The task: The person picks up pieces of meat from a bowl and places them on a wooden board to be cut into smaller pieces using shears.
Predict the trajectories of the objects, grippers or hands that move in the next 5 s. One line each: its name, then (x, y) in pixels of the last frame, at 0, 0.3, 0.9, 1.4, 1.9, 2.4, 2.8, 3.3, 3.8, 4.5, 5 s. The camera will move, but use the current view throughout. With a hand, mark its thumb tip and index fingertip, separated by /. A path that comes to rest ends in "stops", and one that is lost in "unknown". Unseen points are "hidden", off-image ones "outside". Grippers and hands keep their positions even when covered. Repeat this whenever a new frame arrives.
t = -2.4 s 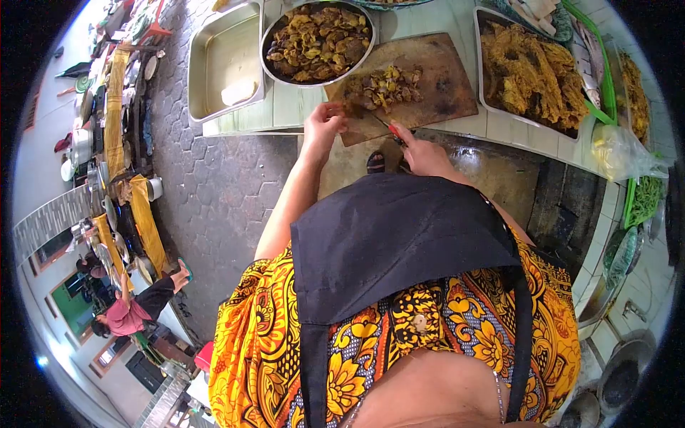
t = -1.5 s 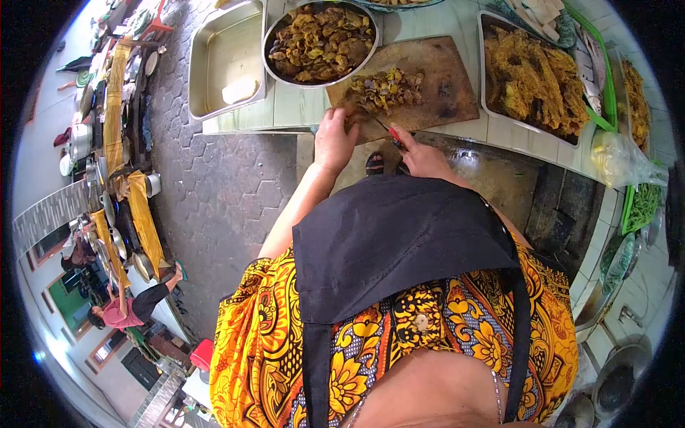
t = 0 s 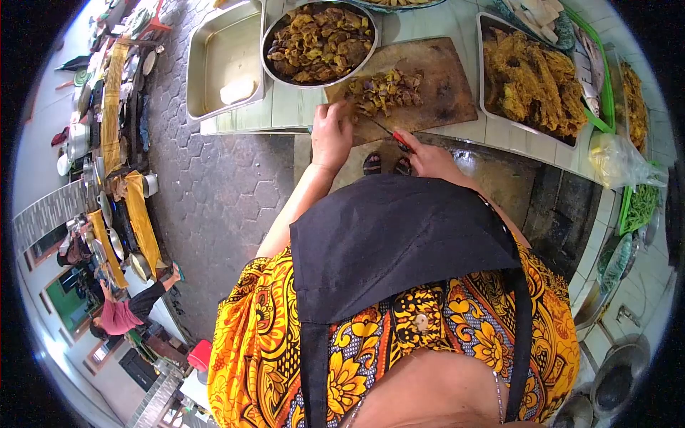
red-handled knife: (393, 134) (394, 136) (383, 127) (368, 123) (381, 141) (391, 125) (382, 130) (378, 126) (389, 132) (379, 133) (390, 132)
left hand: (347, 121)/(343, 107) (361, 105)/(354, 93) (340, 108)/(331, 108) (344, 117)/(335, 118) (350, 106)/(349, 95) (354, 124)/(349, 112) (359, 124)/(352, 116) (359, 121)/(353, 118) (357, 121)/(351, 115) (354, 125)/(349, 122) (352, 126)/(347, 121)
right hand: (413, 161)/(401, 127) (416, 163)/(402, 131) (396, 151)/(389, 119) (389, 146)/(373, 115) (405, 163)/(385, 133) (408, 148)/(398, 115) (403, 158)/(385, 126) (410, 153)/(382, 124) (419, 160)/(396, 129) (402, 156)/(381, 127) (417, 160)/(396, 127)

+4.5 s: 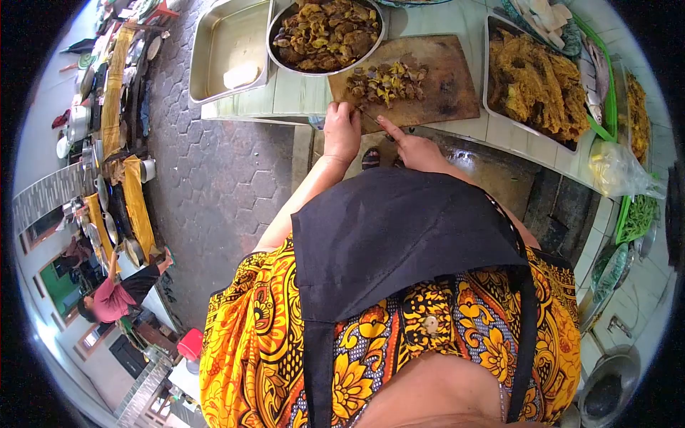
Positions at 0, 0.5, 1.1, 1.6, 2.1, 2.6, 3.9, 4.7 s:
red-handled knife: (380, 124) (391, 124) (381, 125) (393, 129) (380, 126) (378, 122) (387, 113) (382, 104)
left hand: (356, 115)/(351, 112) (354, 116)/(349, 111) (355, 115)/(352, 111) (353, 116)/(350, 112) (353, 114)/(349, 113) (354, 114)/(350, 112) (321, 59)/(320, 52) (326, 66)/(321, 46)
right hand: (402, 149)/(382, 119) (417, 153)/(398, 120) (404, 150)/(384, 120) (417, 155)/(399, 123) (403, 152)/(384, 120) (402, 145)/(382, 118) (400, 139)/(396, 106) (394, 133)/(394, 98)

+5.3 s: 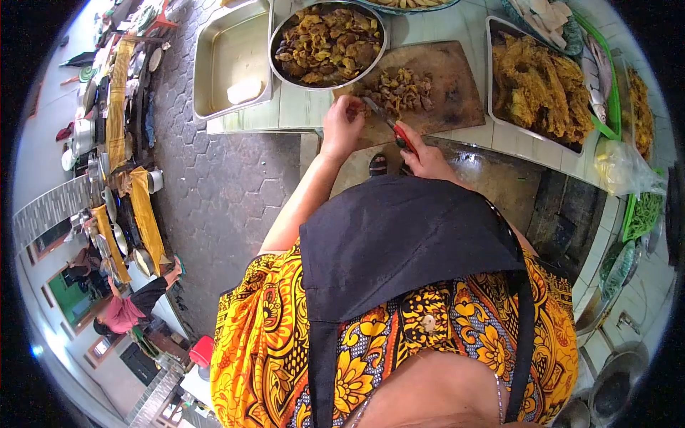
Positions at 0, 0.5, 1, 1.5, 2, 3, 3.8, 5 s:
red-handled knife: (393, 126) (389, 130) (391, 129) (390, 132) (390, 133) (403, 134) (408, 135) (384, 138)
dark brown meat piece: (352, 110) (351, 113) (350, 114) (351, 115) (354, 115) (345, 125) (357, 117) (353, 127)
left hand: (360, 115)/(357, 105) (360, 114)/(354, 108) (355, 116)/(350, 109) (354, 118)/(352, 106) (354, 118)/(354, 105) (347, 127)/(344, 119) (364, 126)/(357, 115) (359, 133)/(350, 126)
right hand: (403, 154)/(404, 119) (404, 157)/(399, 124) (407, 155)/(399, 120) (412, 159)/(397, 127) (413, 161)/(397, 129) (416, 157)/(408, 129) (425, 162)/(416, 128) (409, 163)/(389, 132)

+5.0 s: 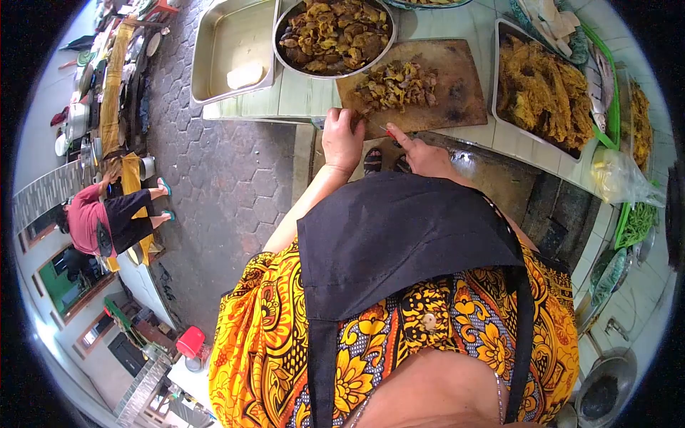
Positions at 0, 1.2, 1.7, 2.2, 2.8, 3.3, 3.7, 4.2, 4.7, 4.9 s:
red-handled knife: (387, 131) (407, 121) (397, 128) (395, 135) (393, 136) (391, 133) (390, 121) (400, 78) (409, 70) (410, 70)
dark brown meat piece: (356, 118) (374, 94) hidden hidden hidden hidden hidden hidden hidden hidden
large yellow-brown meat chunk: hidden hidden hidden hidden hidden (375, 37) (346, 30) (381, 98) (386, 102) (388, 103)
left hand: (361, 124)/(353, 116) (373, 97)/(370, 87) (378, 49)/(365, 37) (378, 51)/(381, 34) (364, 58)/(388, 41) (372, 49)/(385, 31) (342, 24)/(337, 24) (368, 105)/(361, 83) (370, 106)/(363, 95) (369, 107)/(363, 98)
right hand: (411, 158)/(393, 125) (425, 149)/(418, 115) (414, 152)/(408, 122) (413, 159)/(404, 130) (413, 163)/(401, 131) (408, 156)/(398, 128) (403, 146)/(398, 114) (386, 117)/(400, 83) (400, 107)/(404, 103) (403, 107)/(407, 104)

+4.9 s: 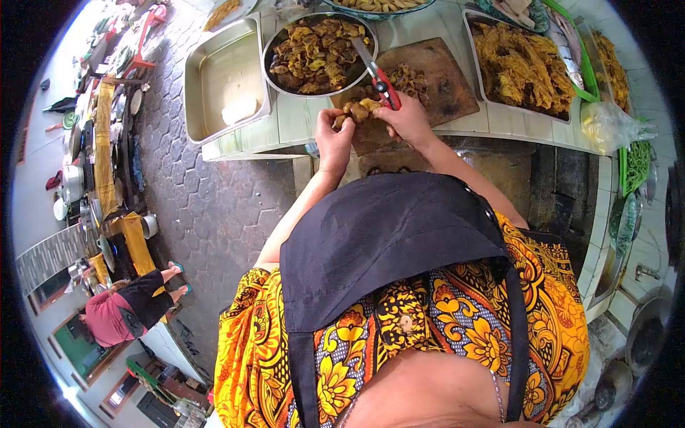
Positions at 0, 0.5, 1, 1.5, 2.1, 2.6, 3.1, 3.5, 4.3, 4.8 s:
red-handled knife: (377, 74) (440, 51) (448, 55) (392, 133) (395, 136) (396, 132) (397, 139) (406, 140) (394, 135) (378, 139)
large yellow-brown meat chunk: (362, 109) (421, 74) (432, 68) (435, 69) (435, 69) (435, 69) (432, 54) (420, 50) (354, 105) (341, 123)
small brown meat morsel: (339, 121) (338, 116) (361, 121) (359, 123) (362, 125) (350, 112) hidden hidden hidden hidden
left hand: (346, 119)/(339, 112) (346, 115)/(337, 107) (359, 126)/(353, 118) (361, 129)/(355, 124) (365, 130)/(358, 126) (354, 123)/(348, 114) (438, 67)/(434, 49) (419, 61)/(410, 47) (335, 116)/(330, 114) (341, 125)/(341, 126)
right hand: (378, 111)/(382, 108) (426, 74)/(432, 72) (447, 73)/(456, 62) (414, 158)/(395, 128) (422, 160)/(397, 131) (421, 156)/(403, 126) (416, 171)/(402, 137) (422, 169)/(410, 136) (419, 160)/(402, 132) (402, 163)/(384, 133)

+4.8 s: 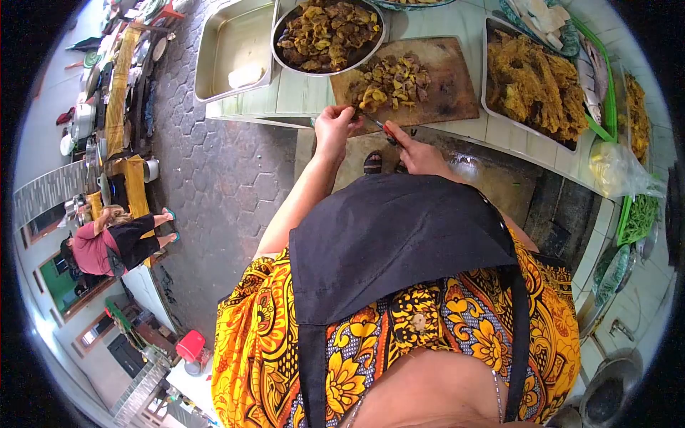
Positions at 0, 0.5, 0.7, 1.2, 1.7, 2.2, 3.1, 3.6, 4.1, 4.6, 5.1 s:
red-handled knife: (384, 128) (371, 127) (367, 125) (368, 119) (378, 126) (394, 122) (396, 129) (385, 130) (388, 124) (370, 127) (364, 123)
large yellow-brown meat chunk: (351, 106) (350, 102) (349, 101) (346, 88) (346, 88) (346, 88) (346, 88) (345, 86) (351, 92) stops
left hand: (351, 107)/(351, 109) (351, 119)/(345, 119) (350, 121)/(345, 121) (336, 127)/(332, 122) (355, 120)/(339, 105) (372, 117)/(364, 103) (360, 106)/(343, 106) (351, 92)/(335, 90) (345, 107)/(335, 100) (346, 114)/(336, 111) (350, 121)/(340, 119)
right hand: (403, 156)/(391, 123) (396, 150)/(376, 122) (391, 146)/(371, 120) (390, 142)/(371, 113) (400, 152)/(385, 121) (411, 148)/(403, 116) (417, 157)/(407, 125) (406, 156)/(391, 127) (405, 149)/(398, 115) (390, 152)/(376, 121) (392, 151)/(369, 119)

